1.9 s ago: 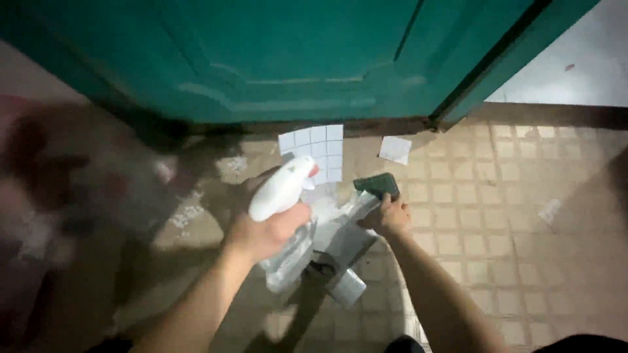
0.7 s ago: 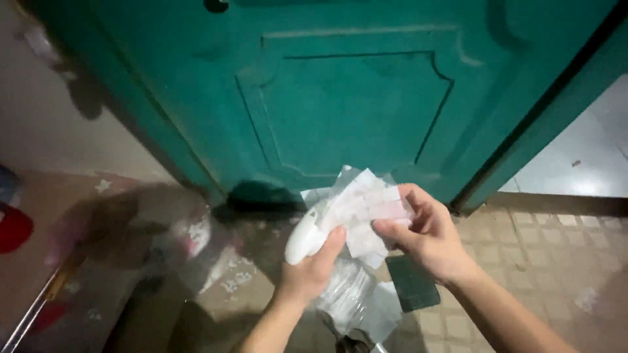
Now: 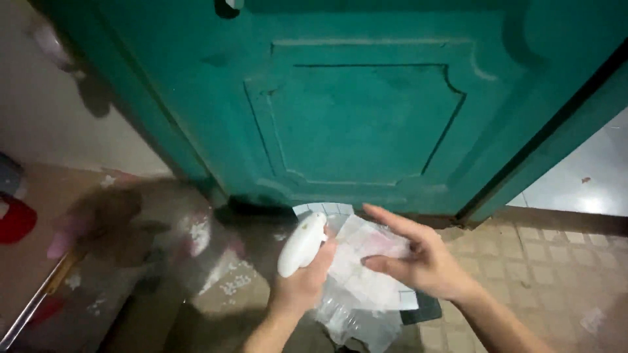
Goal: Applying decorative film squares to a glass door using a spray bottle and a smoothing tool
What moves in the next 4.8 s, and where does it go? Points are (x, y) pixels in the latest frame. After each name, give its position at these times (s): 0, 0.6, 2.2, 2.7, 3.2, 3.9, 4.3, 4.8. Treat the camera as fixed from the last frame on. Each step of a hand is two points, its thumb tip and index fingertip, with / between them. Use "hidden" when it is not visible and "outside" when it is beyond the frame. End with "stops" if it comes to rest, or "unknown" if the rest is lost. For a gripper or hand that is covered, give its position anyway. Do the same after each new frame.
right hand: (368, 264)/(364, 212) (361, 242)/(358, 235) unknown

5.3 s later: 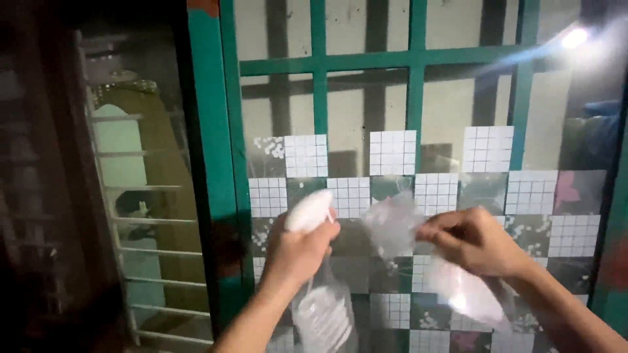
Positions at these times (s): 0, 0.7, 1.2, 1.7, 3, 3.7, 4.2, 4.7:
clear spray bottle with white trigger head: (316, 279) (329, 272) (327, 264) (324, 246) (320, 255) (319, 255) (331, 256) (327, 253)
stack of translucent film squares: (466, 292) (467, 257) (402, 236) (402, 238) (397, 215) (394, 226) (391, 234) (395, 247)
frosted film square with white flowers: (394, 226) (428, 179) (366, 162) (349, 158) (351, 173) (346, 155) stops
left hand: (335, 223)/(336, 228) (339, 214)/(318, 198) (340, 195)/(337, 174) (344, 184)/(340, 179) (339, 210)/(337, 171) (339, 190)/(332, 165) (352, 188)/(339, 165) (352, 190)/(333, 161)
right hand: (425, 234)/(414, 244) (446, 195)/(435, 201) (378, 176)/(374, 182) (382, 192)/(372, 171) (374, 171)/(371, 161) (377, 184)/(361, 177) (382, 184)/(358, 164) (381, 194)/(354, 171)

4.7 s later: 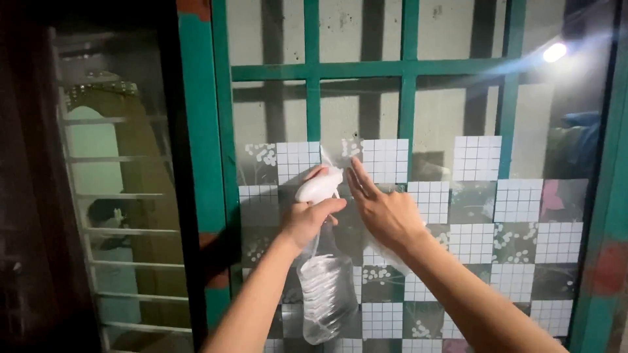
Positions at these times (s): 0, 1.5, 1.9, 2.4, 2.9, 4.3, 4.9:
clear spray bottle with white trigger head: (324, 263) (303, 278) (306, 277) (308, 277) (308, 277) (313, 272) (314, 272)
stack of translucent film squares: (391, 255) (393, 266) (392, 269) (392, 271) (392, 273) (427, 286) (429, 284)
left hand: (349, 199)/(328, 169) (346, 234)/(331, 181) (347, 236)/(332, 182) (348, 233)/(333, 183) (347, 232)/(331, 183) (354, 233)/(343, 184) (356, 232)/(342, 183)
right hand: (376, 202)/(350, 179) (381, 212)/(352, 188) (380, 211)/(351, 187) (380, 213)/(354, 188) (379, 212)/(353, 189) (414, 228)/(385, 208) (416, 224)/(390, 208)

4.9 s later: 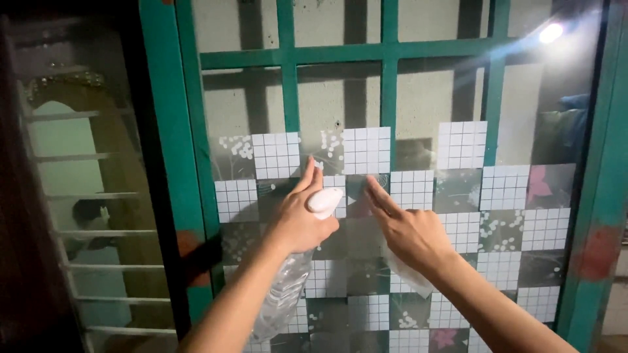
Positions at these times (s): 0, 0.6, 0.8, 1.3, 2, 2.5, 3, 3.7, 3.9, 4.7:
clear spray bottle with white trigger head: (290, 268) (292, 269) (299, 285) (309, 290) (306, 291) (285, 297) (289, 295) (288, 296) (289, 298) outside
stack of translucent film squares: (408, 275) (414, 280) (416, 280) (419, 283) (414, 283) (378, 283) (377, 284) (376, 286) (378, 287) outside
left hand: (332, 225)/(319, 175) (331, 226)/(323, 179) (338, 240)/(332, 195) (347, 247)/(335, 197) (331, 248)/(314, 199) (312, 249)/(290, 202) (317, 246)/(295, 199) (318, 249)/(296, 200) (319, 248)/(296, 199) (369, 342)/(329, 331)
right hand: (395, 214)/(370, 199) (396, 222)/(371, 206) (397, 222)/(368, 204) (397, 224)/(368, 207) (390, 229)/(358, 213) (358, 228)/(323, 212) (360, 230)/(324, 214) (358, 230)/(323, 214) (357, 231)/(323, 213) (393, 301)/(385, 292)

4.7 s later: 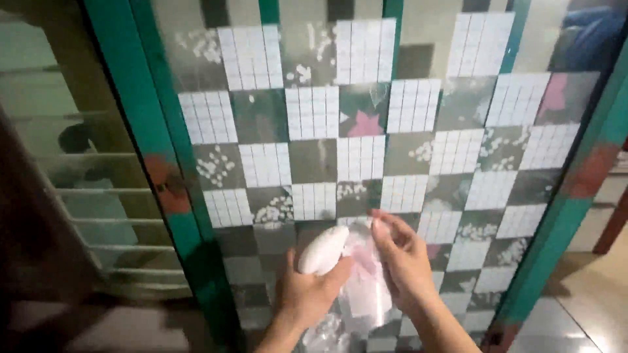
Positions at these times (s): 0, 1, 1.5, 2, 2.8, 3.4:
clear spray bottle with white trigger head: (322, 299) outside outside outside outside outside
stack of translucent film squares: (368, 275) (426, 329) (510, 352) outside outside outside
left hand: (349, 261)/(311, 252) (394, 343)/(383, 316) outside/(443, 330) outside outside outside
right hand: (375, 223)/(367, 215) (432, 298)/(432, 307) (490, 341)/(480, 318) outside/(470, 345) outside outside

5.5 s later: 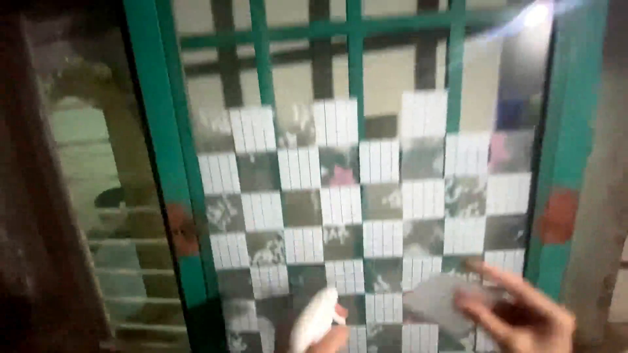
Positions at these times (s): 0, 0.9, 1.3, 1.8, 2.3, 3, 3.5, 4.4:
clear spray bottle with white trigger head: (316, 324) (362, 128) (355, 116) (283, 101) (303, 94) (297, 100) (299, 97) (303, 98)
plain frosted film square: (444, 302) (526, 9) (426, 14) (367, 9) (358, 4) stops
left hand: (338, 333)/(344, 317) (369, 63)/(341, 75) (360, 51)/(343, 48) (307, 50)/(303, 47) (322, 38)/(318, 29) (326, 51)/(313, 14) (328, 47)/(314, 14) (330, 47)/(315, 15)
right hand: (456, 304)/(467, 263) outside (438, 15)/outside (369, 1)/outside (364, 32)/(352, 22) (352, 26)/(340, 14) (352, 28)/(336, 15) (357, 31)/(345, 17)

